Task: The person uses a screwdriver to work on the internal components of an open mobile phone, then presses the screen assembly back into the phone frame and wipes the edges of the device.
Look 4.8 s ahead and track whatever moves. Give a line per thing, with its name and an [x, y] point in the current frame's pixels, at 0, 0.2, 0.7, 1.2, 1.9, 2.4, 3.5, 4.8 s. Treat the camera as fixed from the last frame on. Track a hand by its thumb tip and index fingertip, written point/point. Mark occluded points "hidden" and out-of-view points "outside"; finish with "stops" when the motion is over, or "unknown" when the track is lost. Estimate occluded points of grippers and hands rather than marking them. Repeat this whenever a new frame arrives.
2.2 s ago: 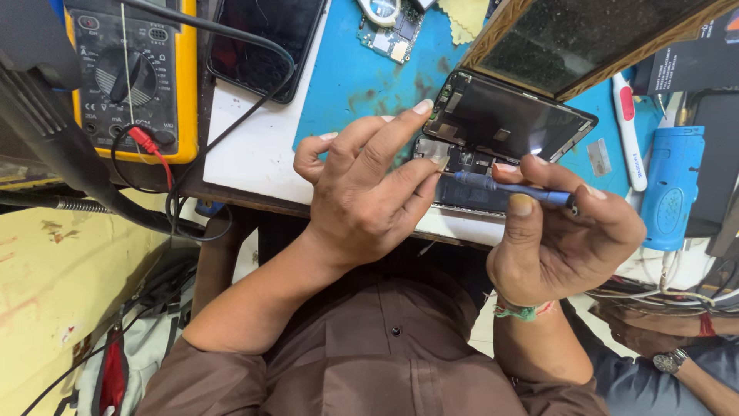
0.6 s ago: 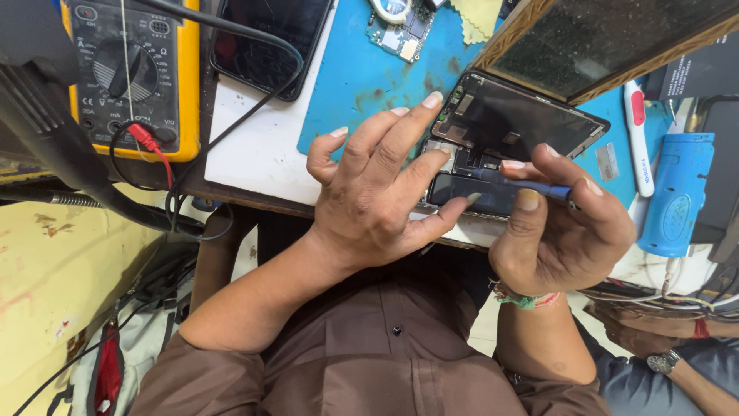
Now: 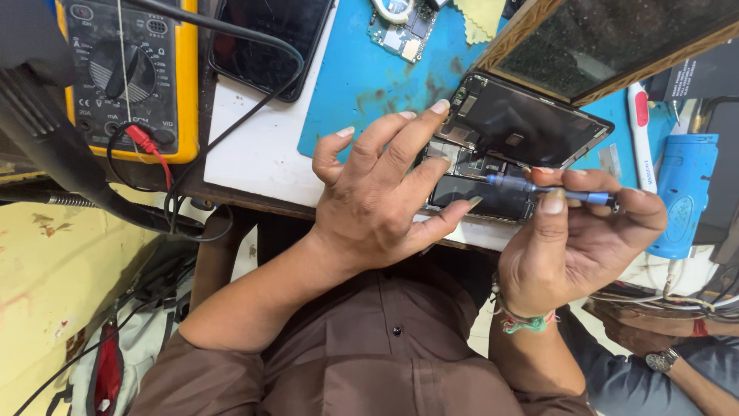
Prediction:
blue precision screwdriver: [537, 190] [533, 188] [533, 186] [531, 187] [528, 187] [524, 193] [490, 187] [543, 208]
left hand: [457, 205]/[437, 165] [458, 206]/[438, 165] [460, 206]/[435, 169] [460, 206]/[435, 168] [460, 206]/[433, 169] [458, 204]/[433, 169] [452, 203]/[426, 170] [445, 195]/[443, 178]
right hand: [552, 193]/[619, 194] [548, 194]/[614, 195] [547, 190]/[611, 192] [544, 191]/[607, 195] [542, 191]/[604, 195] [530, 198]/[581, 210] [477, 185]/[473, 169] [540, 209]/[631, 205]

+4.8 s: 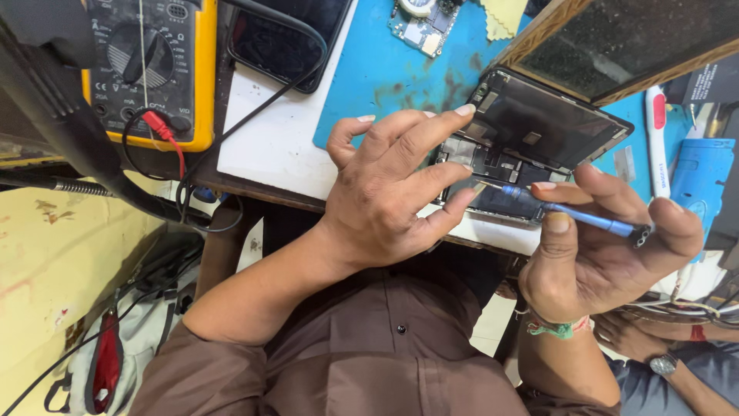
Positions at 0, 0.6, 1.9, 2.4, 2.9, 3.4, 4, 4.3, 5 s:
blue precision screwdriver: [560, 209] [550, 211] [535, 203] [531, 203] [529, 203] [528, 203] [528, 203] [529, 204] [528, 195]
right hand: [556, 210]/[651, 209] [546, 211]/[629, 214] [533, 210]/[603, 218] [527, 210]/[592, 217] [525, 211]/[590, 216] [526, 209]/[590, 217] [526, 210]/[591, 215] [525, 210]/[590, 215] [521, 197]/[579, 177]

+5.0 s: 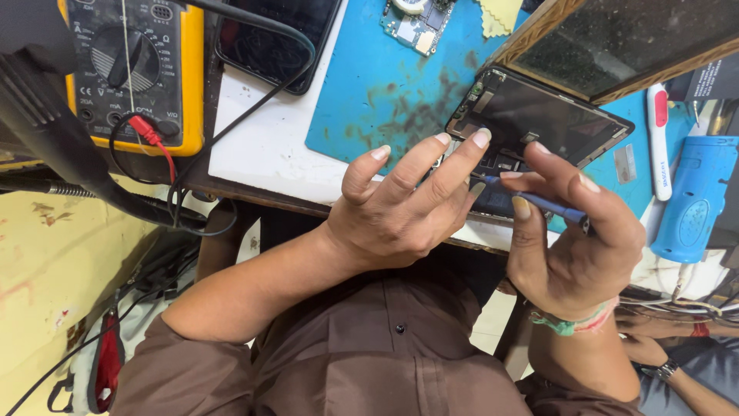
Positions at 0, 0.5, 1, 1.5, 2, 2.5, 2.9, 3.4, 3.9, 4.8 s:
blue precision screwdriver: [528, 196] [520, 191] [534, 191] [525, 188] [501, 185] [504, 185] [558, 200] [528, 246] [444, 120] [566, 192]
left hand: [454, 186]/[446, 189] [453, 187]/[449, 186] [452, 191]/[443, 193] [458, 191]/[448, 190] [449, 192]/[444, 189] [448, 194]/[442, 190] [447, 195]/[442, 194] [449, 221]/[446, 208] [347, 162]/[320, 142] [461, 180]/[462, 153]
right hand: [520, 198]/[580, 179] [498, 183]/[536, 160] [513, 192]/[547, 185] [511, 195]/[551, 203] [509, 202]/[543, 209] [506, 200]/[544, 202] [561, 196]/[587, 186] [539, 247]/[559, 238] [451, 141]/[491, 143] [584, 199]/[643, 196]

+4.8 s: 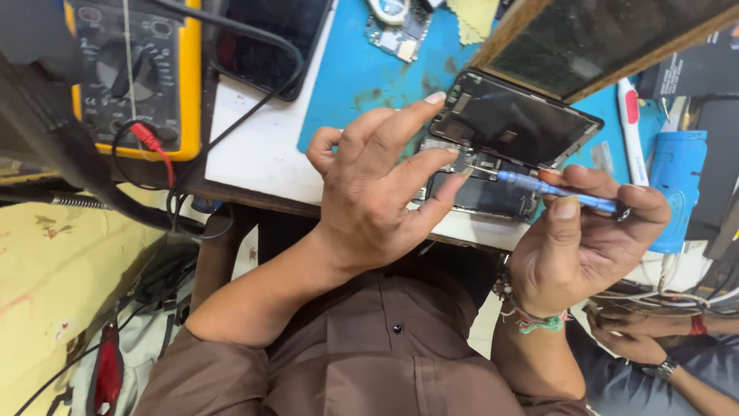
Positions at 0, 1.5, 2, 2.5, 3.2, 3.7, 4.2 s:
blue precision screwdriver: [547, 190] [542, 200] [540, 201] [564, 188] [551, 184] [548, 186] [542, 194]
left hand: [447, 180]/[446, 155] [456, 180]/[457, 177] [465, 182]/[462, 154] [461, 197]/[455, 183] [451, 195]/[450, 185] [452, 193]/[449, 190] [452, 189]/[449, 193]
right hand: [563, 196]/[618, 192] [556, 207]/[609, 204] [555, 208]/[614, 207] [582, 187]/[646, 184] [561, 183]/[620, 176] [559, 182]/[621, 182] [553, 197]/[610, 194]

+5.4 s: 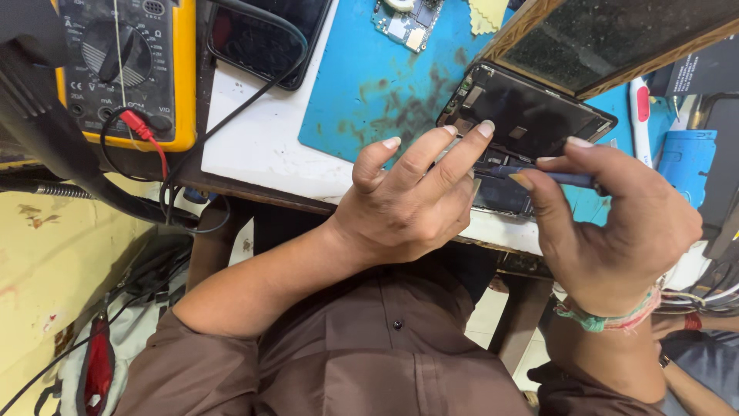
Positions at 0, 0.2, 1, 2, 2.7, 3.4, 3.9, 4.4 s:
blue precision screwdriver: [540, 177] [567, 180] [560, 195] [557, 199] [548, 202] [563, 189] stops
left hand: [456, 184]/[450, 188] [462, 190]/[455, 182] [463, 191]/[457, 189] [462, 189]/[455, 183] [459, 186]/[452, 181] [463, 190]/[461, 177] stops
right hand: [525, 174]/[581, 154] [564, 186]/[626, 170] [571, 189]/[628, 183] [561, 193]/[622, 187] [549, 207]/[629, 198] [577, 187]/[666, 175] [575, 188]/[660, 176] [575, 187]/[657, 174]

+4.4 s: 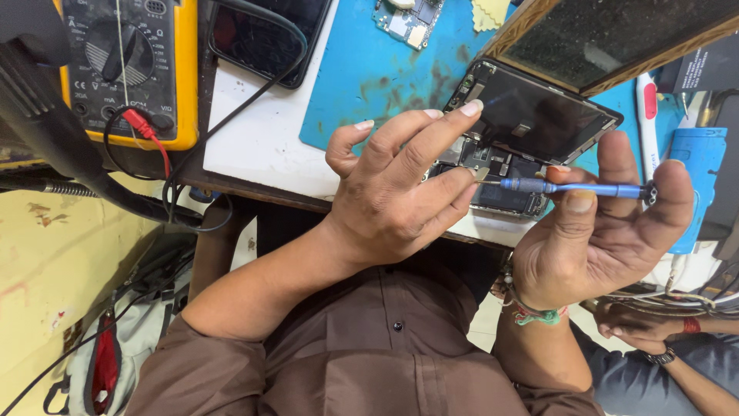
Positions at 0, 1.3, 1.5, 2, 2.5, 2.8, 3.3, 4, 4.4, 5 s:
blue precision screwdriver: [563, 188] [536, 151] [535, 151] [531, 142] [515, 136] [521, 132] [530, 134] [574, 159] [426, 134] [478, 151]
left hand: [466, 187]/[465, 175] [457, 175]/[449, 134] [457, 173]/[449, 135] [456, 173]/[443, 152] [453, 174]/[443, 153] [453, 175]/[444, 154] [454, 178]/[443, 157] [399, 207]/[388, 193] [314, 184]/[285, 176] [375, 180]/[361, 157]
right hand: [579, 187]/[663, 174] [542, 156]/[619, 144] [540, 155]/[609, 147] [499, 135]/[566, 101] [514, 136]/[562, 82] [514, 125]/[561, 75] [505, 138]/[561, 97] [539, 149]/[658, 139] [423, 142]/[464, 136] [477, 154]/[535, 150]

